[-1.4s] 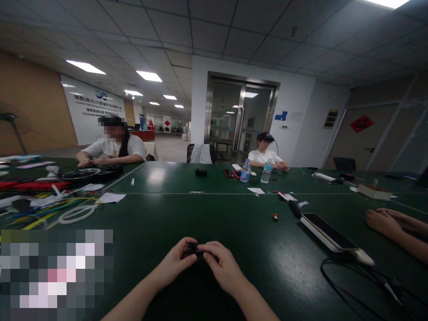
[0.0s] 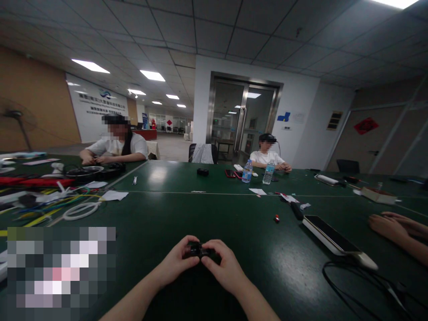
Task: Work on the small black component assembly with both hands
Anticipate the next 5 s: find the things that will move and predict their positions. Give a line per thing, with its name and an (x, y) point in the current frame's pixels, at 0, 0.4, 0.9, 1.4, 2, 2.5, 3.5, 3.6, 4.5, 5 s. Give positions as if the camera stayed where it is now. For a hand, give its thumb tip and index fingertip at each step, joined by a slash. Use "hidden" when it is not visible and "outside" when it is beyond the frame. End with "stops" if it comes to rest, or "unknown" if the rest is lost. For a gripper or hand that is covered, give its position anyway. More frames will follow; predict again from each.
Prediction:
small black detachable part: (207, 252) (209, 254) (209, 254) (209, 254) (208, 254) (212, 248) (231, 233) (231, 232) (227, 234) (212, 244)
right hand: (205, 259)/(201, 249) (205, 261)/(202, 252) (205, 262)/(202, 253) (205, 262)/(202, 252) (205, 261)/(203, 253) (208, 254)/(205, 246) (229, 234)/(228, 226) (230, 234)/(229, 226) (224, 237)/(225, 226) (210, 251)/(208, 240)

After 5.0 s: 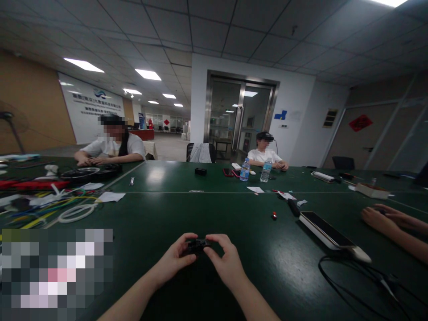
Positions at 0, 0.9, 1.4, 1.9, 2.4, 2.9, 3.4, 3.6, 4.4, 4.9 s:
small black detachable part: (209, 243) (205, 254) (206, 254) (206, 252) (206, 250) (207, 248) (207, 248) (208, 249) (206, 254) (206, 253)
left hand: (196, 257)/(198, 238) (198, 253)/(199, 245) (199, 250)/(196, 245) (198, 252)/(198, 242) (197, 254)/(198, 242) (198, 259)/(198, 243) (197, 255)/(197, 242) (197, 255)/(198, 244) (200, 259)/(200, 247) (198, 259)/(200, 241)
right hand: (208, 249)/(205, 238) (204, 259)/(197, 248) (203, 261)/(198, 248) (204, 258)/(198, 248) (205, 257)/(200, 243) (205, 255)/(201, 244) (205, 254)/(201, 244) (205, 255)/(201, 242) (203, 260)/(199, 252) (204, 259)/(201, 251)

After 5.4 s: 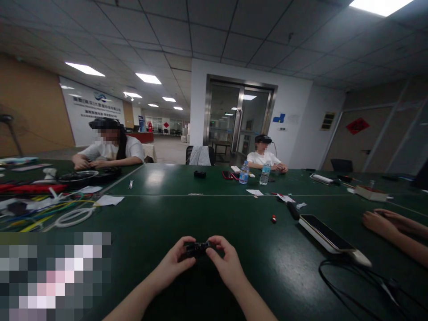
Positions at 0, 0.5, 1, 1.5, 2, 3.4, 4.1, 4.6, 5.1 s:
small black component assembly: (195, 248) (194, 245) (194, 246) (191, 252) (191, 252) (191, 255) stops
small black detachable part: (210, 245) (226, 233) (225, 233) (202, 255) (204, 257) stops
left hand: (196, 259)/(196, 242) (192, 257)/(193, 239) (194, 259)/(194, 240) (195, 263)/(197, 245) (196, 261)/(197, 245) (193, 256)/(197, 252) stops
right hand: (209, 249)/(207, 242) (228, 233)/(225, 227) (226, 234)/(225, 227) (201, 262)/(197, 253) (199, 263)/(197, 250) (199, 267)/(195, 251) stops

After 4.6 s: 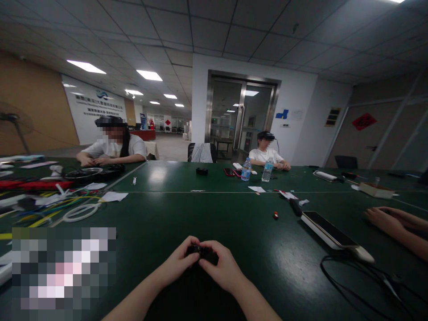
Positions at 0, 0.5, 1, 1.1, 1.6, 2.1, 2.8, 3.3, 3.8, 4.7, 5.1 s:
left hand: (199, 254)/(201, 248) (197, 256)/(201, 248) (195, 255)/(200, 248) (195, 255)/(200, 248) (196, 256)/(202, 249) (198, 252)/(199, 236) (197, 251)/(199, 241) (198, 251)/(200, 244) (199, 254)/(201, 247) (198, 256)/(200, 243) (199, 257)/(201, 242)
right hand: (201, 263)/(198, 247) (202, 263)/(198, 247) (202, 262)/(198, 247) (202, 262)/(198, 247) (201, 263)/(198, 247) (202, 259)/(198, 246) (206, 251)/(201, 243) (206, 256)/(199, 245) (201, 261)/(196, 251) stops

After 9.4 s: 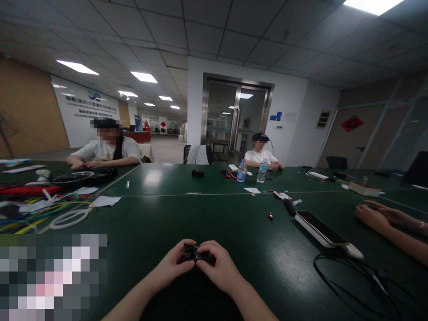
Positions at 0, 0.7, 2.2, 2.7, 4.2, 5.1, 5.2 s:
small black detachable part: (202, 256) (202, 255) (203, 256) (202, 252) (205, 245) (201, 251) (202, 251)
right hand: (199, 264)/(196, 254) (199, 263)/(197, 254) (199, 264)/(196, 254) (201, 258)/(198, 249) (203, 251)/(202, 241) (200, 263)/(196, 245) (201, 261)/(197, 245)

